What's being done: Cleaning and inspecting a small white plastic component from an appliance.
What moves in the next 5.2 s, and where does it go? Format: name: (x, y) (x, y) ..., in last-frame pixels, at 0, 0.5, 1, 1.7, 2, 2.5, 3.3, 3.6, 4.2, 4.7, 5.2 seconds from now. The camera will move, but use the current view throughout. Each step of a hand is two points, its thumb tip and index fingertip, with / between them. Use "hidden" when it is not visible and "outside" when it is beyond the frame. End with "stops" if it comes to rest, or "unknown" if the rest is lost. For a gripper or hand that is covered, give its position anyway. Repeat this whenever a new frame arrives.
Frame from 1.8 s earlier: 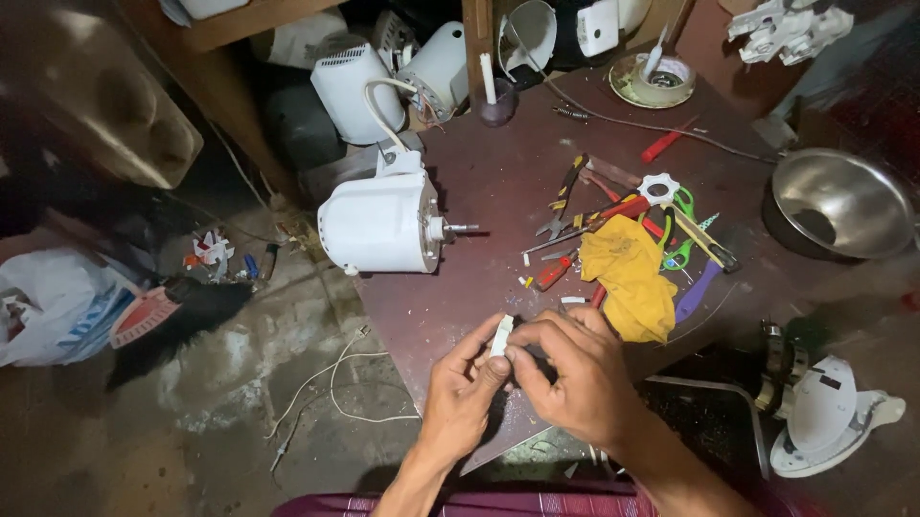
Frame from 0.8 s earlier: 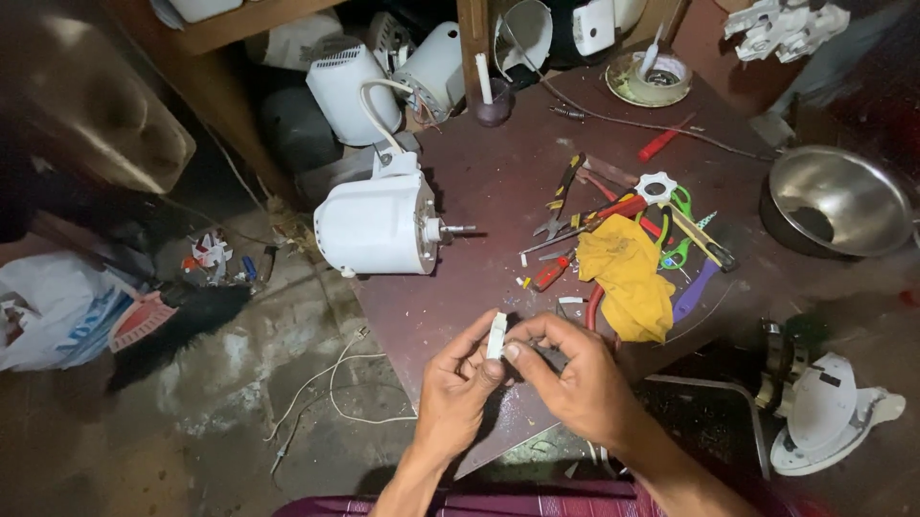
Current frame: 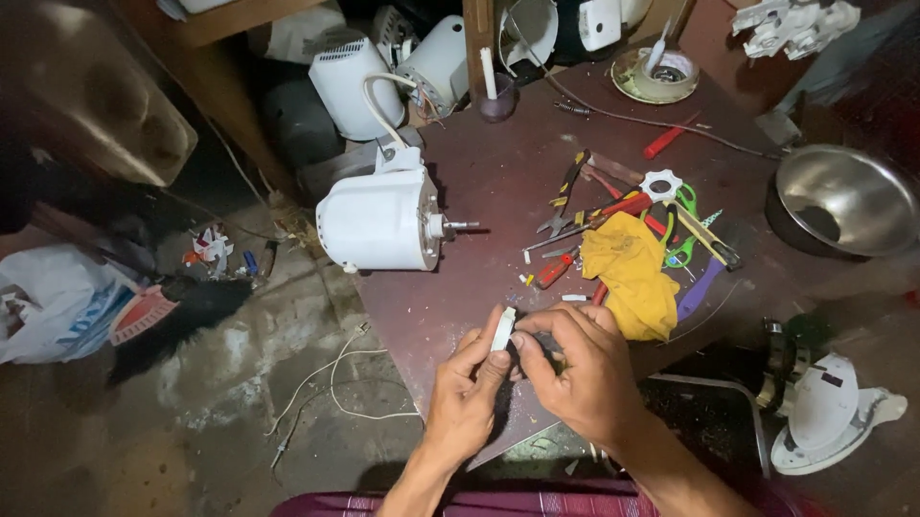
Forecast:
left hand: (504, 353)/(501, 309) (501, 350)/(495, 307) (500, 348)/(492, 307) (500, 348)/(495, 308) (499, 350)/(501, 309) (494, 347)/(497, 311) (490, 347)/(500, 314) (490, 345)/(517, 350) (499, 344)/(512, 327) (502, 350)/(508, 347) (500, 347)/(506, 344)

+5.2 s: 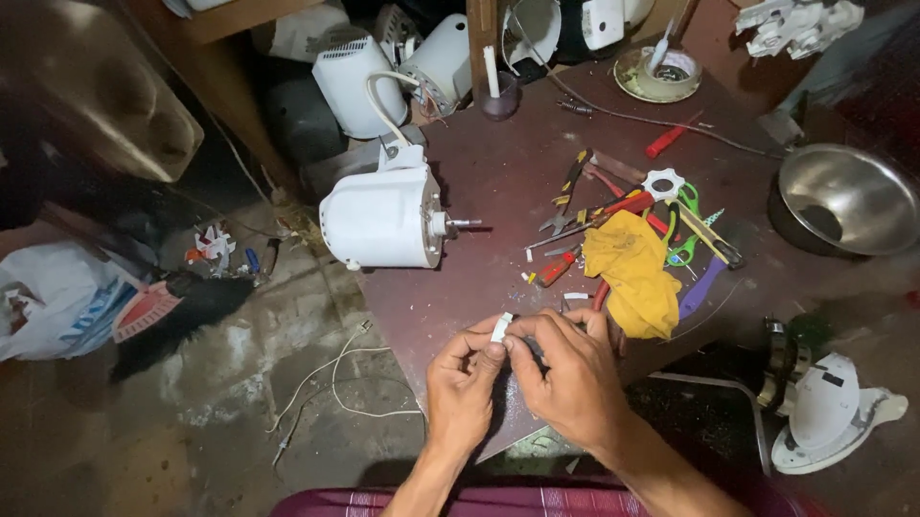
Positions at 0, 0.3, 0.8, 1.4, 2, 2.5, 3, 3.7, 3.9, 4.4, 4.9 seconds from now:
left hand: (501, 345)/(507, 343) (498, 345)/(504, 343) (497, 340)/(517, 331) (497, 340)/(513, 336) (493, 337)/(511, 353) (489, 331)/(513, 344) (496, 340)/(520, 344) (493, 337)/(513, 363) (492, 334)/(499, 376) stops
right hand: (512, 342)/(519, 343) (512, 348)/(512, 337) (522, 333)/(527, 326) (521, 334)/(524, 332) (516, 336)/(520, 336) (508, 343)/(512, 343) (520, 334)/(524, 333) (513, 338)/(520, 339) (511, 338)/(520, 337) (507, 346)/(512, 347) (512, 339)/(513, 339)

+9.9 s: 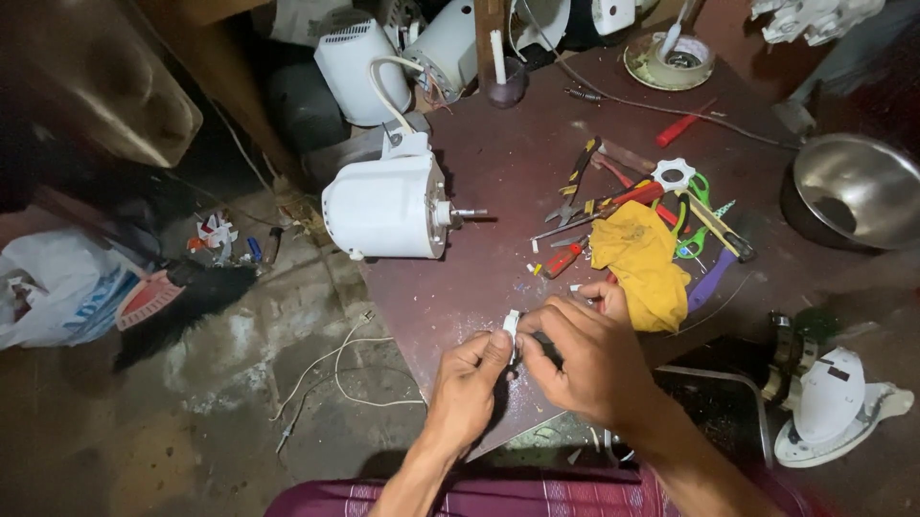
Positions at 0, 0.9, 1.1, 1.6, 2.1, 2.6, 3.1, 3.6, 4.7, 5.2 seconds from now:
left hand: (505, 334)/(509, 372) (492, 321)/(509, 367) (496, 321)/(515, 367) (496, 322)/(511, 370) (496, 319)/(502, 374) (510, 335)/(527, 336) (508, 339)/(528, 343) (500, 336)/(521, 336) (501, 333)/(518, 334) (504, 340)/(524, 331)
right hand: (525, 334)/(530, 337) (524, 339)/(523, 341) (523, 338)/(525, 341) (517, 341)/(523, 346) (512, 346)/(516, 348) (535, 320)/(529, 308) (527, 324)/(527, 316) (521, 328)/(524, 324) (525, 324)/(526, 315) (522, 333)/(522, 323)

